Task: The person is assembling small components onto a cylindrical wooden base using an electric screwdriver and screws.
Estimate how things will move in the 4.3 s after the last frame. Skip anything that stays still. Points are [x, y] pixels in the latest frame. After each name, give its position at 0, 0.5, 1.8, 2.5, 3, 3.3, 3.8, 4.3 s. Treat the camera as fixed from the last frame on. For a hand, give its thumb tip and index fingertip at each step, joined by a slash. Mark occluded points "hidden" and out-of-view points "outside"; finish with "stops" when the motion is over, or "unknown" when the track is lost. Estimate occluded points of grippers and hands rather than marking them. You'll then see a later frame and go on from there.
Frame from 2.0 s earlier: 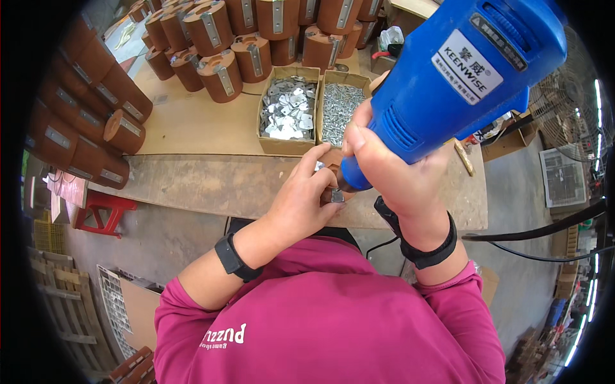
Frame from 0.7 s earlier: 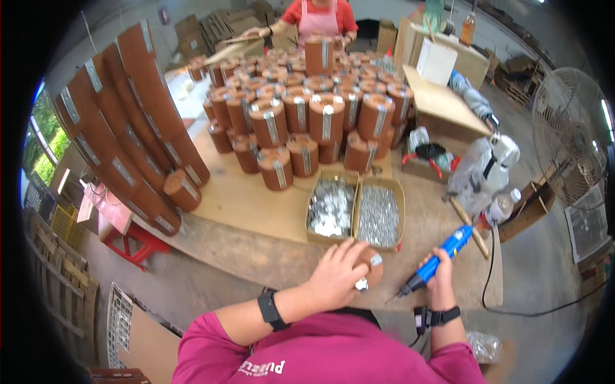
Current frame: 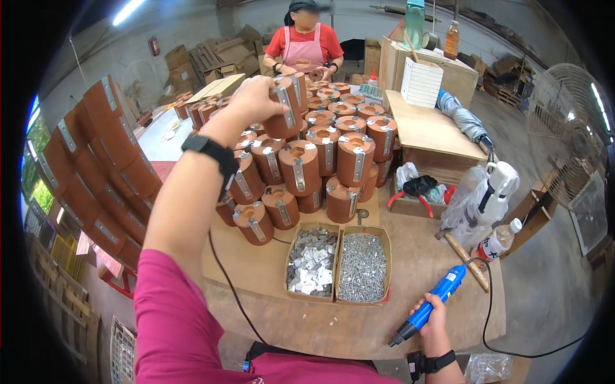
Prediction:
brown wooden cylinder with metal strips: [167, 240] [167, 240] [220, 293] [339, 326] stops
left hand: [286, 110]/[271, 97] [296, 102]/[280, 72] [213, 305]/[204, 288] [330, 345]/[319, 307] [335, 345]/[325, 311] [323, 316]/[314, 284] [326, 272]/[324, 264] [327, 329]/[335, 323]

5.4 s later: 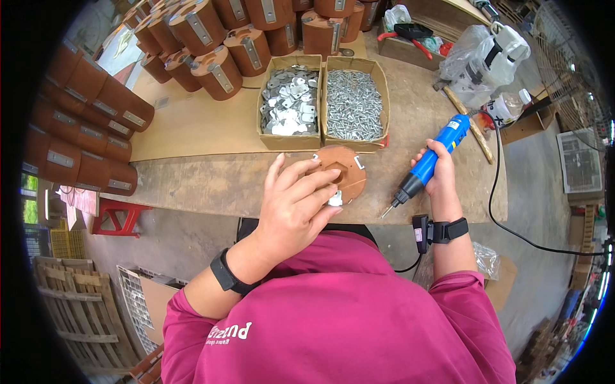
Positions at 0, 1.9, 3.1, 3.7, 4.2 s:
blue electric screwdriver: hidden [528, 162] [517, 198] [497, 116] [488, 118]
small silver screw: hidden [355, 133] [340, 183] [332, 201] [314, 216]
left hand: [332, 210]/[332, 192] [352, 131]/[348, 127] [341, 189]/[344, 179] [330, 203]/[341, 190] [331, 208]/[339, 188]

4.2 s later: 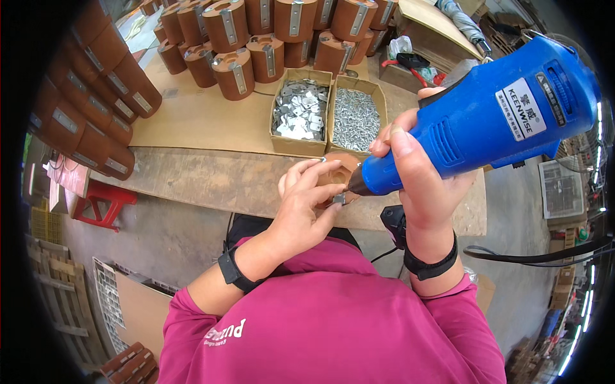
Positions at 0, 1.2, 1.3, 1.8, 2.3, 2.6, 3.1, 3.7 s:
blue electric screwdriver: [473, 125] [458, 106] [458, 106] [474, 146] [429, 175] [421, 190] stops
brown wooden cylinder with metal strips: [339, 178] [339, 176] [339, 176] [341, 178] [344, 172] [334, 169] [345, 166] [348, 166]
small metal plate: [339, 199] [339, 198] [339, 198] [339, 197] hidden hidden hidden [330, 153]
left hand: [332, 207]/[341, 189] [344, 207]/[340, 187] [344, 208]/[339, 188] [340, 211]/[339, 186] [332, 201]/[337, 179] [332, 204]/[333, 178] [339, 194]/[336, 167] [310, 123]/[303, 114]
right hand: [393, 132]/[416, 99] [372, 137]/[398, 92] [369, 136]/[396, 94] [481, 132]/[475, 101] [439, 157]/[436, 159] [430, 171]/[426, 176] [425, 172]/[422, 175] [424, 171]/[421, 174]

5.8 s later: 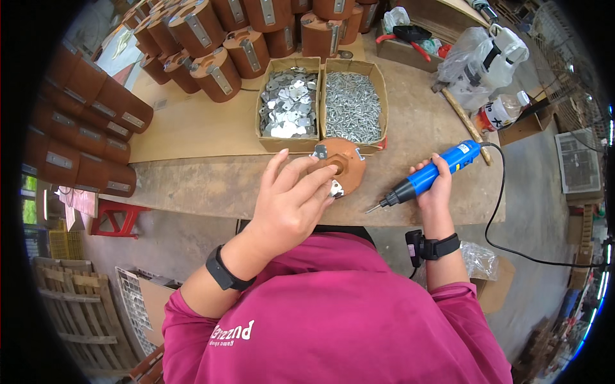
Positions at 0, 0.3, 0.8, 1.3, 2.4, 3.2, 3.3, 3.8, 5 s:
blue electric screwdriver: hidden [430, 174] [430, 174] [430, 173] [512, 172] [507, 200] [510, 200] [513, 162] [466, 83]
small silver screw: hidden hidden hidden hidden [359, 154] [342, 193] [343, 194] [333, 193] hidden
left hand: [323, 204]/[329, 186] [329, 199]/[330, 179] [331, 200]/[336, 178] [350, 162]/[345, 132] [353, 143]/[353, 131] [344, 203]/[337, 193] [342, 202]/[337, 194] [326, 192]/[339, 182] [344, 199]/[339, 174]

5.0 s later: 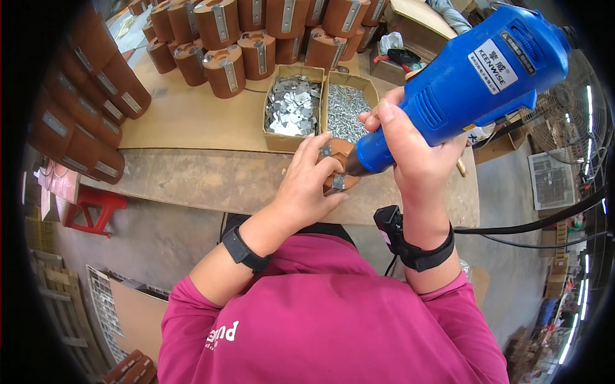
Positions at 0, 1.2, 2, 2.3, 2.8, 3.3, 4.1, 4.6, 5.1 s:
blue electric screwdriver: [459, 94] [457, 140] [415, 171] stops
small metal plate: [326, 150] [323, 150] [342, 153] [348, 154] stops
small metal plate: [338, 181] [337, 181] [313, 164] [314, 159] [317, 149] stops
small metal plate: hidden hidden hidden hidden [305, 117] [305, 117] [320, 153] [332, 183] [333, 183]
left hand: [340, 197]/[339, 172] [337, 194]/[334, 169] [322, 200]/[328, 174] [328, 192]/[328, 165] [299, 121]/[301, 107] [299, 119]/[302, 109] [329, 188]/[338, 180] [324, 194]/[330, 171] [328, 193]/[329, 172]
right hand: [383, 105]/[404, 75] [464, 122]/[459, 115] [421, 155]/[417, 160] stops

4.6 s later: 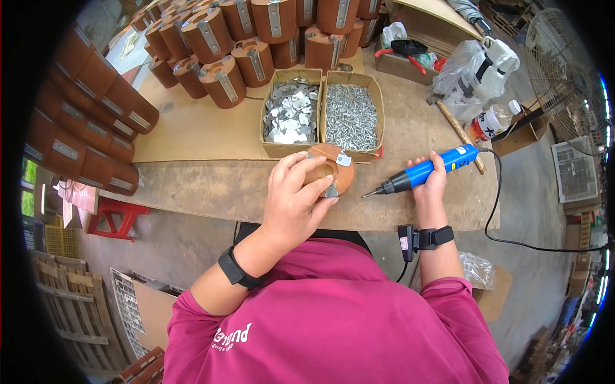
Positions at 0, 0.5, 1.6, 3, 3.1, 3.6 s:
blue electric screwdriver: [427, 170] [428, 169] [438, 172] [510, 192] [511, 196] [502, 195]
small silver screw: hidden hidden hidden [338, 178] [337, 181] [328, 200]
left hand: [326, 202]/[328, 179] [329, 201]/[327, 180] [342, 128]/[347, 121] [339, 184]/[341, 177] [338, 188]/[338, 180] [334, 200]/[335, 192]
right hand: [432, 152]/[429, 156] [432, 152]/[430, 156] [448, 151]/[443, 154] [542, 195]/[542, 125] [541, 200]/[543, 124] [500, 198]/[514, 100]

